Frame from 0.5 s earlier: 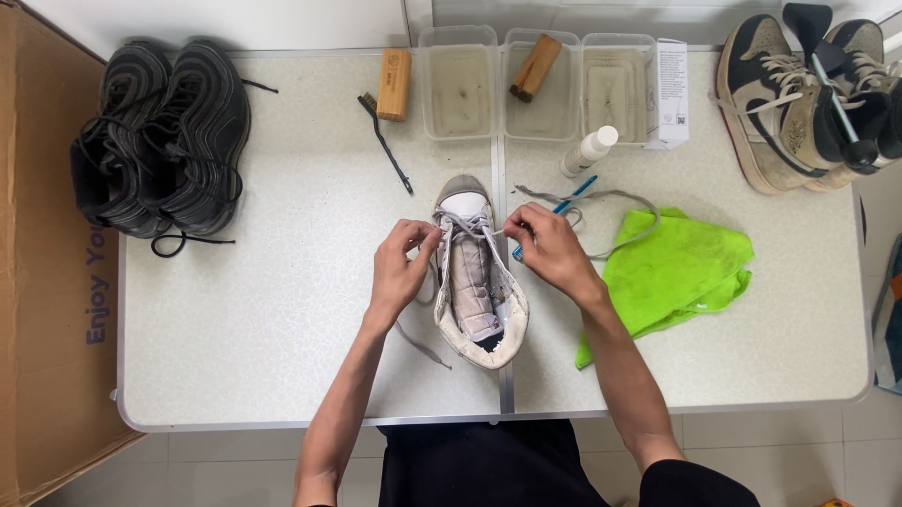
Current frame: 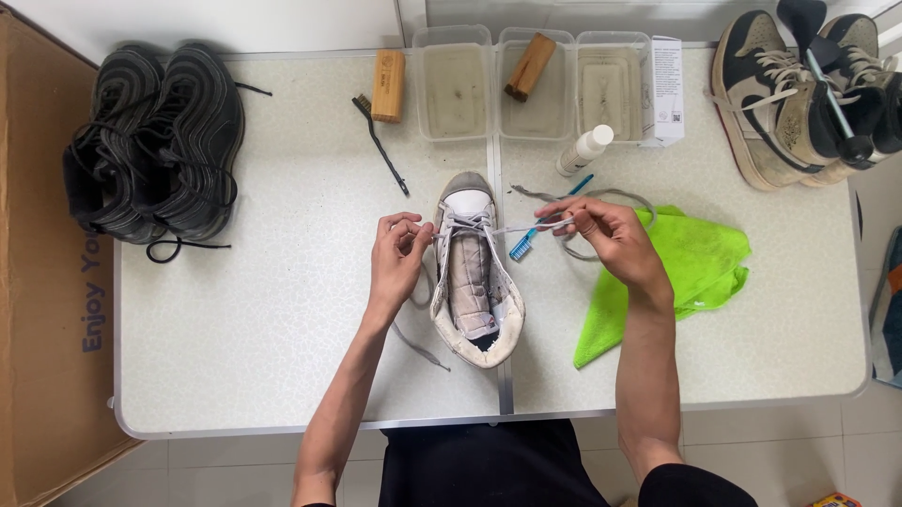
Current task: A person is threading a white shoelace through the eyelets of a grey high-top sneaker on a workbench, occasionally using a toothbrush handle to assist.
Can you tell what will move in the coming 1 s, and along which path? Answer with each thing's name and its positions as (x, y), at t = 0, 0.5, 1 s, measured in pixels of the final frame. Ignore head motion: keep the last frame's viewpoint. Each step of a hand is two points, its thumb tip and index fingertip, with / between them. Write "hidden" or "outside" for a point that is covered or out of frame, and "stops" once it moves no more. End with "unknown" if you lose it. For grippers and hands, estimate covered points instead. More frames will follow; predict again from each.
white-grey shoelace: (476, 228) (448, 234) (391, 206)
left hand: (428, 226)/(428, 242) (437, 251)/(438, 260) (379, 259)/(404, 241)
right hand: (574, 206)/(565, 231) (485, 245)/(477, 220) (462, 270)/(429, 231)

